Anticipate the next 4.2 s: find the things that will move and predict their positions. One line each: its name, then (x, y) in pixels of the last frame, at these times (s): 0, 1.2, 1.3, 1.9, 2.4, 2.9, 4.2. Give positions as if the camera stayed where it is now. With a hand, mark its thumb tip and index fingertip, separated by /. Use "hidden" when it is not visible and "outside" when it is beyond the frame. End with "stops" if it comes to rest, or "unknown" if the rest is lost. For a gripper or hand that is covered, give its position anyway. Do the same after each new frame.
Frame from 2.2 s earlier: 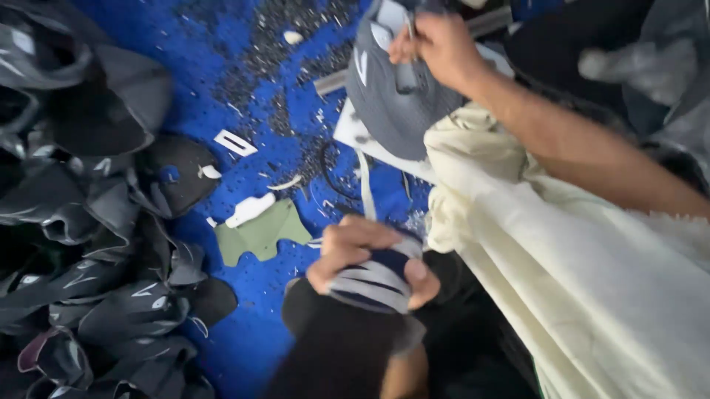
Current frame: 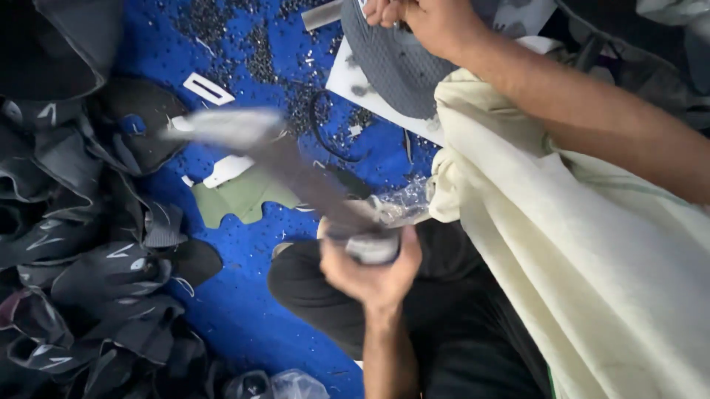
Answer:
flat metal bar with cloth-wrapped handle: (305, 188) (299, 153) (222, 318) (333, 320) (293, 390) (393, 231) (421, 265)
left hand: (409, 227)/(369, 221) (406, 181)/(366, 177) (400, 204)/(347, 202) (403, 193)/(352, 194) (388, 263)/(318, 250) (399, 247)/(384, 249) (399, 145)/(402, 136)
right hand: (387, 7)/(382, 17) outside outside outside outside outside unknown

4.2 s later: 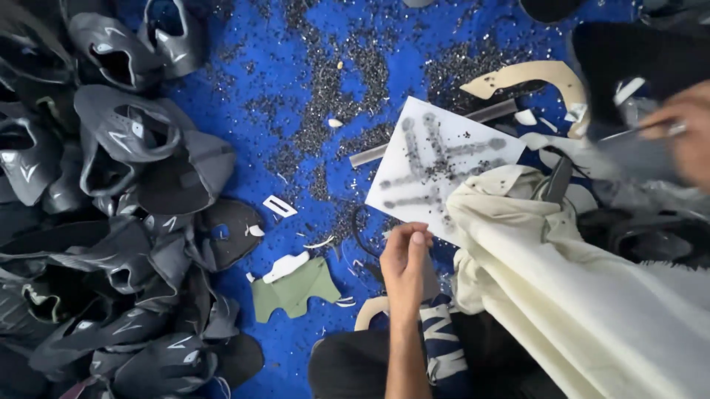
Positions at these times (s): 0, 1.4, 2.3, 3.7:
flat metal bar with cloth-wrapped handle: (437, 316) (437, 316) (374, 250) (373, 224)
metal hole punch: hidden hidden (432, 139) (435, 104)
left hand: (416, 234)/(418, 229) (437, 220)/(437, 191) (448, 311)/(377, 270) (440, 248)/(413, 244)

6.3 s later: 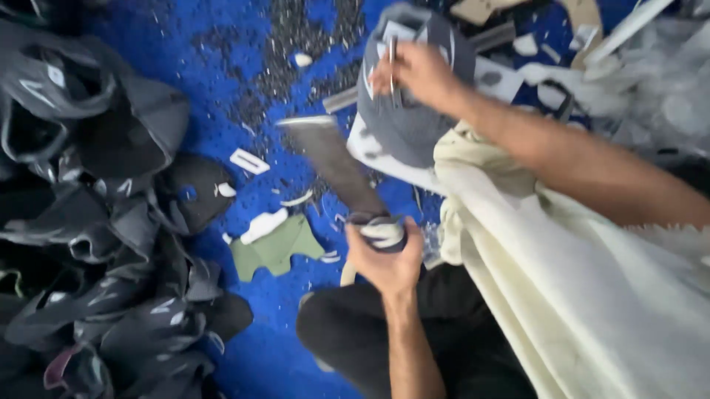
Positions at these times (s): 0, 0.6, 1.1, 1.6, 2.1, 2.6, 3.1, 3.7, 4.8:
flat metal bar with cloth-wrapped handle: (353, 186) (312, 251) (331, 230) (326, 193) (399, 245) (431, 276) stops
metal hole punch: (393, 67) (393, 57) (397, 47) (398, 23) (459, 3) outside hidden hidden (441, 76)
gray shoe upper with white marks: (413, 100) (413, 100) (413, 100) (413, 100) (413, 100) (423, 61) hidden hidden hidden
gray shoe upper with white marks: hidden hidden hidden hidden hidden hidden hidden (415, 125) (411, 89)
left hand: (410, 226)/(386, 225) (401, 240)/(342, 247) (408, 221)/(382, 225) (404, 210)/(374, 212) (426, 274)/(403, 267) (384, 64)/(352, 67) (377, 211)/(370, 204) (377, 138)/(366, 129) (425, 203)/(414, 178)
right hand: (381, 89)/(377, 86) (385, 58)/(382, 63) (389, 49)/(384, 53) (392, 26)/(390, 32) (455, 2)/(445, 15) outside unknown

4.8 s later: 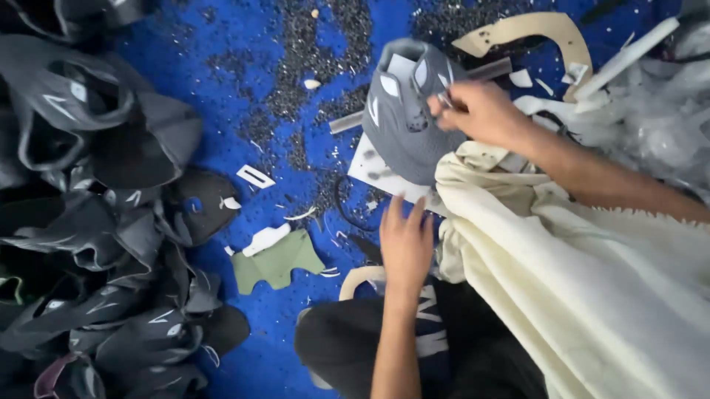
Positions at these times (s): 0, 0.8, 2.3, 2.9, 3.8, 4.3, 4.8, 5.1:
flat metal bar with cloth-wrapped handle: (430, 316) (328, 282) (361, 215) (386, 182) (346, 192) (417, 140) (323, 258) (367, 329)
metal hole punch: (447, 103) (428, 111) (425, 75) (439, 45) (431, 45) (412, 75) (394, 104) (392, 123)
left hand: (428, 224)/(419, 199) (434, 280)/(370, 241) (423, 249)/(395, 244) (430, 216)/(408, 213) (414, 223)/(388, 222) (440, 180)/(411, 182) (407, 274)/(373, 270) (412, 257)/(390, 248)
right hand: (448, 118)/(436, 112) (429, 114)/(416, 113) (421, 77)/(414, 80) (426, 53)/(420, 62) (423, 45)/(423, 54) (421, 74)/(413, 66) (390, 114)/(385, 116) (394, 129)/(389, 131)

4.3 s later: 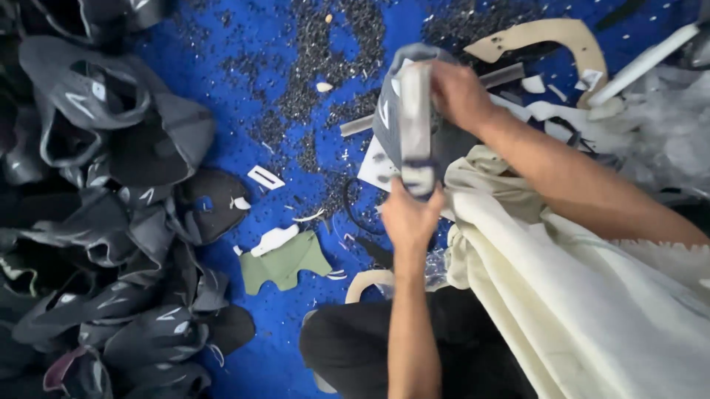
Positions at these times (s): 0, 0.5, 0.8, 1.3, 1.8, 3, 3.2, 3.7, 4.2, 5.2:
flat metal bar with cloth-wrapped handle: (416, 144) (321, 267) (366, 339) (355, 366) (327, 355) (310, 362) (354, 326) (428, 291) stops
metal hole punch: (410, 79) (392, 108) (390, 128) (391, 103) (385, 86) (395, 67) (392, 89) (493, 56) outside outside
gray shoe upper with white marks: (427, 116) (427, 116) (427, 116) (427, 116) (427, 116) (427, 116) (427, 116) (427, 116) (316, 58) (25, 201)
gray shoe upper with white marks: hidden hidden hidden hidden hidden hidden hidden hidden outside (384, 39)
left hand: (439, 185)/(410, 187) (405, 283)/(371, 279) (410, 266)/(388, 256) (406, 310)/(361, 294) (401, 275)/(357, 274) (410, 311)/(349, 293) (406, 243)/(384, 233) (404, 272)/(388, 270) (305, 87)/(287, 96) (334, 84)/(346, 45)
right hand: (418, 78)/(410, 70) (388, 118)/(383, 121) (393, 134)/(387, 135) (388, 111)/(385, 111) (384, 94)/(383, 99) (394, 67)/(389, 71) (394, 95)/(381, 92) (504, 41)/(490, 50) outside (420, 21)/outside

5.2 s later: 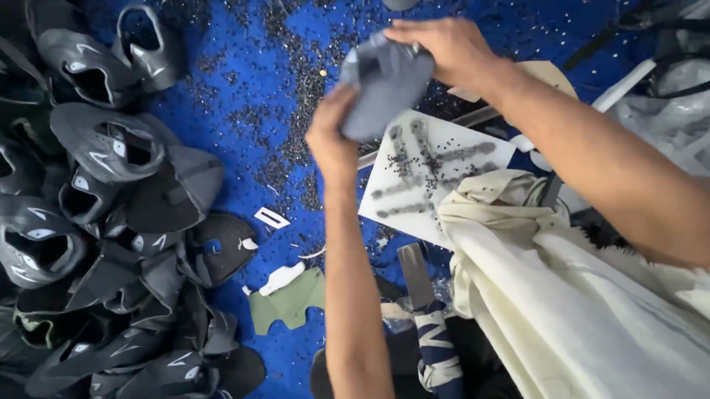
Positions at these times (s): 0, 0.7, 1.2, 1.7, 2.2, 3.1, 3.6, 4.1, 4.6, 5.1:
flat metal bar with cloth-wrapped handle: (427, 314) (427, 314) (418, 288) (357, 357) (371, 241) (359, 335) (313, 335) (360, 230) (393, 217) (352, 363)
metal hole punch: (415, 48) (420, 106) (423, 139) (423, 154) (417, 122) (413, 122) (415, 114) (414, 101) (425, 82) (392, 144)
gray shoe upper with white marks: (385, 86) (413, 148) (408, 155) stops
left hand: (343, 126)/(352, 93) (428, 229)/(426, 199) (446, 316)/(403, 290) (411, 337)/(352, 324) (425, 272)/(401, 270) (419, 289)/(380, 291) (417, 283)/(381, 278) (423, 249)/(397, 245) (432, 245)/(412, 240) (402, 337)/(368, 331)
right hand: (416, 69)/(386, 42) (476, 179)/(451, 168) (415, 143)/(414, 145) (419, 163)/(405, 157) (413, 119)/(412, 128) (414, 132)/(409, 135) (408, 115)/(404, 119) (412, 91)/(408, 98) (417, 91)/(415, 96) (391, 153)/(387, 156)

